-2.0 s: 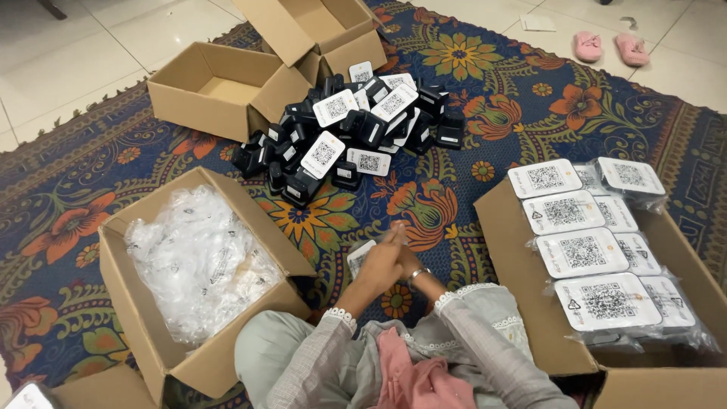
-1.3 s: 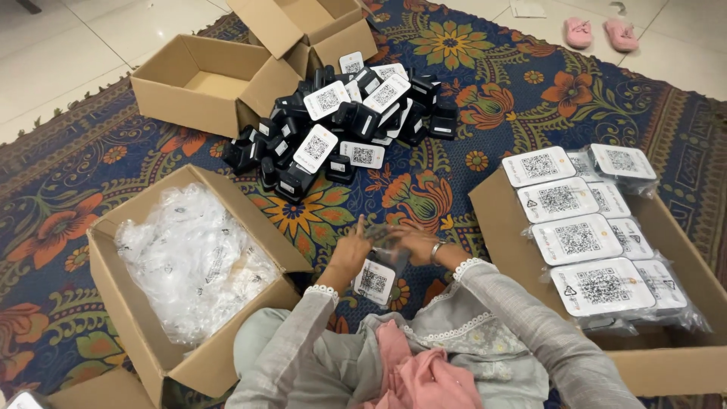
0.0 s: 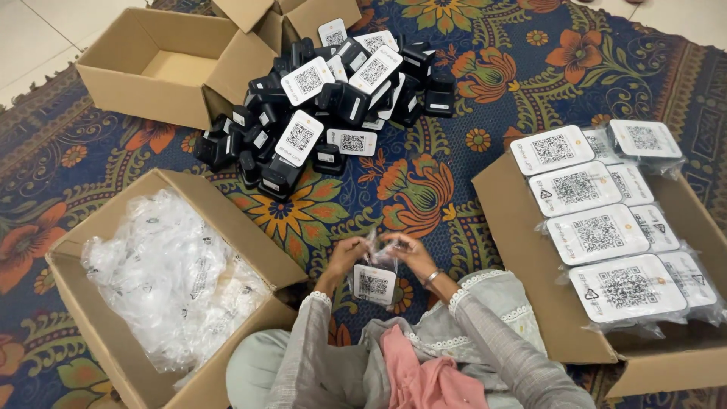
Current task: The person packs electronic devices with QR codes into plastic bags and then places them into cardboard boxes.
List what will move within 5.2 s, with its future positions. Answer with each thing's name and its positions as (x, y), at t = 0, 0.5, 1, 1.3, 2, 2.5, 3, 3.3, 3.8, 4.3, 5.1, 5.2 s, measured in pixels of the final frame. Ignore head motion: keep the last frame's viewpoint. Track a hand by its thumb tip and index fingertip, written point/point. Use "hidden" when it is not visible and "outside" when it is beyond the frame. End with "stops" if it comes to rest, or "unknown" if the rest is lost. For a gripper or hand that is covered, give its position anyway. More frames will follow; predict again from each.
QR code device in clear plastic bag: (374, 282) (374, 282) (380, 259) (387, 222) (656, 165) (645, 176) (663, 166) stops
clear plastic bag: hidden hidden hidden hidden hidden hidden hidden hidden (244, 272) (248, 274) (357, 205) (398, 209)
left hand: (367, 243)/(373, 246) (369, 245)/(359, 233) (373, 240)/(363, 238) (359, 220)/(361, 225) (602, 173)/(580, 161) (616, 182)/(616, 176) (528, 158)/(530, 148) (348, 182)/(349, 174) (227, 269)/(226, 260) (229, 281)/(208, 281) (382, 230)/(386, 213) (411, 234)/(420, 220)
right hand: (387, 250)/(382, 239) (380, 254)/(375, 241) (401, 241)/(399, 239) (418, 236)/(428, 218) (683, 183)/(720, 169) (657, 193)/(681, 186) (579, 151)/(607, 132) (397, 187)/(397, 175) (256, 290)/(251, 281) (263, 280)/(273, 278) (409, 217)/(394, 219) (436, 213)/(416, 214)

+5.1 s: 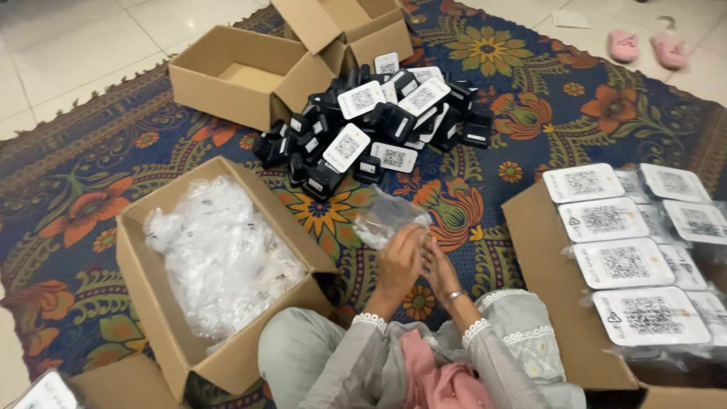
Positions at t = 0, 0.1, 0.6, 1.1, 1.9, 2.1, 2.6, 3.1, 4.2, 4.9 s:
clear plastic bag: (389, 220) (427, 229) (416, 241) (415, 249) (442, 252) (442, 253) (444, 264) (435, 258) (382, 240) (350, 228)
black device with white QR code face: (393, 157) (393, 157) (393, 157) (393, 157) (393, 157) (393, 157) (393, 157) (393, 157) (393, 157) (379, 170)
left hand: (414, 244)/(420, 228) (441, 252)/(452, 239) (383, 221)/(386, 206) (378, 225)/(382, 199) (397, 240)/(399, 210) (393, 232)/(397, 221) (392, 227)/(394, 234) (381, 237)/(383, 233) (387, 257)/(395, 245) (358, 237)/(361, 215)
right hand: (435, 240)/(419, 241) (461, 240)/(441, 239) (455, 242)/(458, 248) (448, 263)/(430, 244) (473, 258)/(435, 233) (468, 260)/(438, 233) (474, 237)/(419, 241) (486, 237)/(443, 229) (437, 225)/(401, 238) (383, 176)/(380, 155)

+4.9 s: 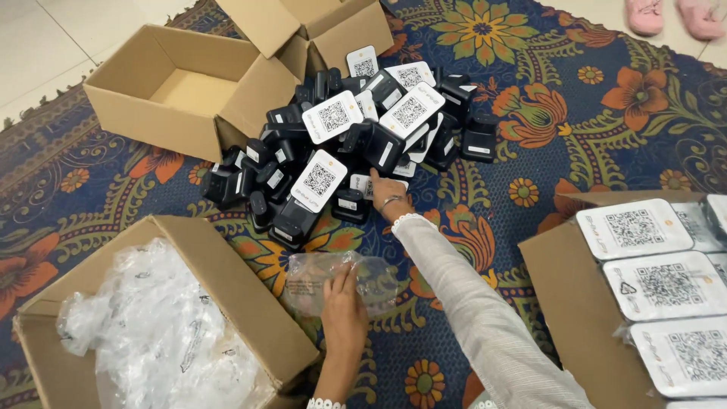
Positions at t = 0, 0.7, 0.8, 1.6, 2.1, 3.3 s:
clear plastic bag: (341, 284) (356, 290) (363, 290) (411, 319) (399, 282) (392, 328)
black device with white QR code face: (373, 187) (423, 277) (448, 288) (462, 333) (436, 309) (392, 352)
left hand: (351, 295)/(354, 266) (363, 300)/(367, 269) (361, 302)/(366, 268) (412, 329)/(444, 295) (422, 361)/(467, 307) (365, 315)/(374, 295)
right hand: (377, 192)/(372, 167) (433, 282)/(441, 275) (468, 296)/(459, 296) (503, 318)/(482, 301) (467, 315)/(460, 304) (396, 320)/(401, 312)

